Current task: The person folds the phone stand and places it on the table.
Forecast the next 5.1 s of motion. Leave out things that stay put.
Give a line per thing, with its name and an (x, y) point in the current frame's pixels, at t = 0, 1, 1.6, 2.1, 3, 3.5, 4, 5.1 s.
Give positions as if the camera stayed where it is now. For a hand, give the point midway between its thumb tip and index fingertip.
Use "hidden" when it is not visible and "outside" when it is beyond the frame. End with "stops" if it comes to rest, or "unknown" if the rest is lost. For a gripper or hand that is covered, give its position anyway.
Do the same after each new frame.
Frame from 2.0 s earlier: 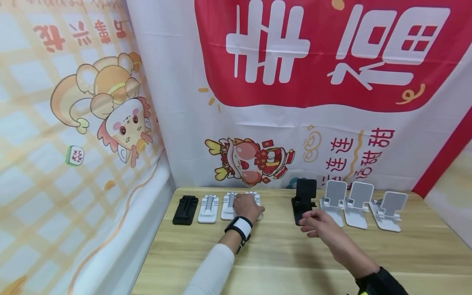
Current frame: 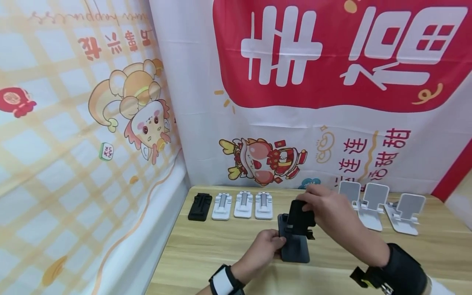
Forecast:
black folding phone stand: (296, 230) (290, 221) (294, 222) (295, 224) (287, 224) (283, 226) (278, 223) (272, 216)
left hand: (283, 236) (277, 230) (280, 232) (282, 234) (276, 232) (274, 229) (268, 221) (259, 216)
right hand: (297, 202) (287, 201) (289, 203) (291, 200) (292, 195) (288, 204) (278, 219) (281, 199)

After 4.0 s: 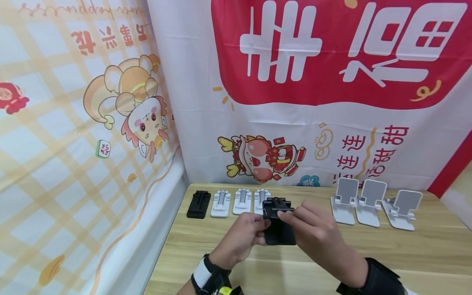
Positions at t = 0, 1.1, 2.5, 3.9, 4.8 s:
black folding phone stand: (278, 220) (271, 214) (271, 219) (236, 213) (189, 233)
left hand: (268, 219) (259, 214) (263, 215) (231, 221) (183, 240)
right hand: (279, 217) (281, 197) (278, 211) (306, 199) (341, 180)

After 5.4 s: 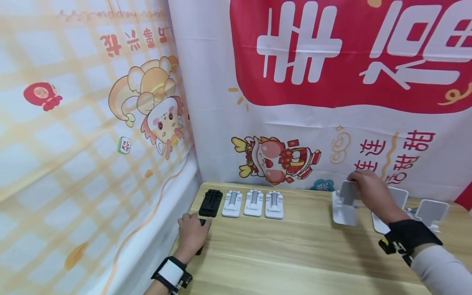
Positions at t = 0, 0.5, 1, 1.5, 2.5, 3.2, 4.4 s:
white folding phone stand: (346, 202) (289, 224) (286, 228) (287, 228) (282, 231) (269, 224) (273, 229)
left hand: (204, 220) (271, 226) (274, 230) (277, 229) (272, 232) (261, 218) (260, 218)
right hand: (345, 183) (294, 194) (283, 202) (282, 207) (284, 207) (270, 238) (277, 219)

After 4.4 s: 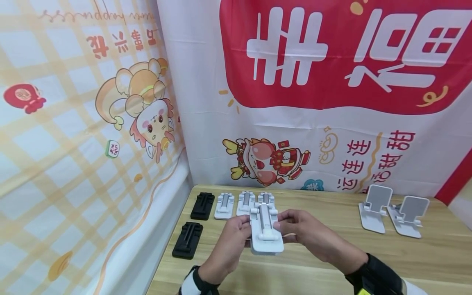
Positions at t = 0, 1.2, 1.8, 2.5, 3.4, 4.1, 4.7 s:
white folding phone stand: (265, 229) (270, 227) (264, 222) (234, 226) (221, 232) (218, 233) (215, 236)
white folding phone stand: (375, 209) (375, 209) (375, 209) (375, 209) (375, 209) (371, 210) (364, 208)
left hand: (252, 219) (260, 218) (263, 223) (229, 232) (217, 239) (217, 239) (230, 236)
right hand: (269, 220) (274, 219) (268, 222) (283, 226) (315, 219) (369, 185) (363, 187)

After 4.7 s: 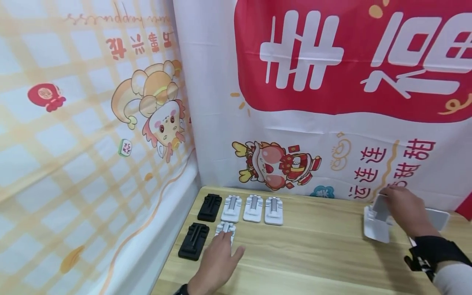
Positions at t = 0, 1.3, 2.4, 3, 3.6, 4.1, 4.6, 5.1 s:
white folding phone stand: (378, 219) (289, 232) (291, 233) (282, 232) (269, 231) (263, 227) (274, 232) (277, 233)
left hand: (237, 239) (279, 237) (282, 240) (272, 237) (261, 227) (254, 221) (262, 226) (264, 222)
right hand: (376, 196) (289, 206) (284, 213) (284, 208) (267, 237) (263, 236) (276, 221) (279, 223)

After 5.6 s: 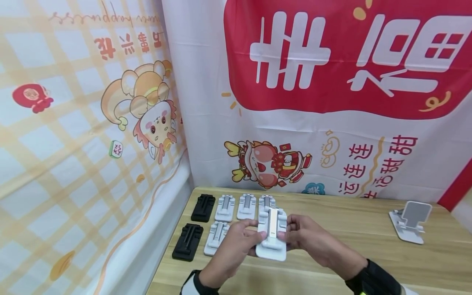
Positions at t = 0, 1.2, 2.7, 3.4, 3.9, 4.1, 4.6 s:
white folding phone stand: (272, 234) (247, 233) (244, 238) (237, 236) stops
white folding phone stand: (411, 221) (411, 221) (412, 224) (316, 211) (293, 226) (288, 225) (282, 221)
left hand: (261, 226) (244, 244) (243, 249) (271, 217) (276, 229) (275, 230) (271, 227)
right hand: (273, 228) (349, 213) (413, 203) (318, 191) (292, 202) (286, 202) (275, 208)

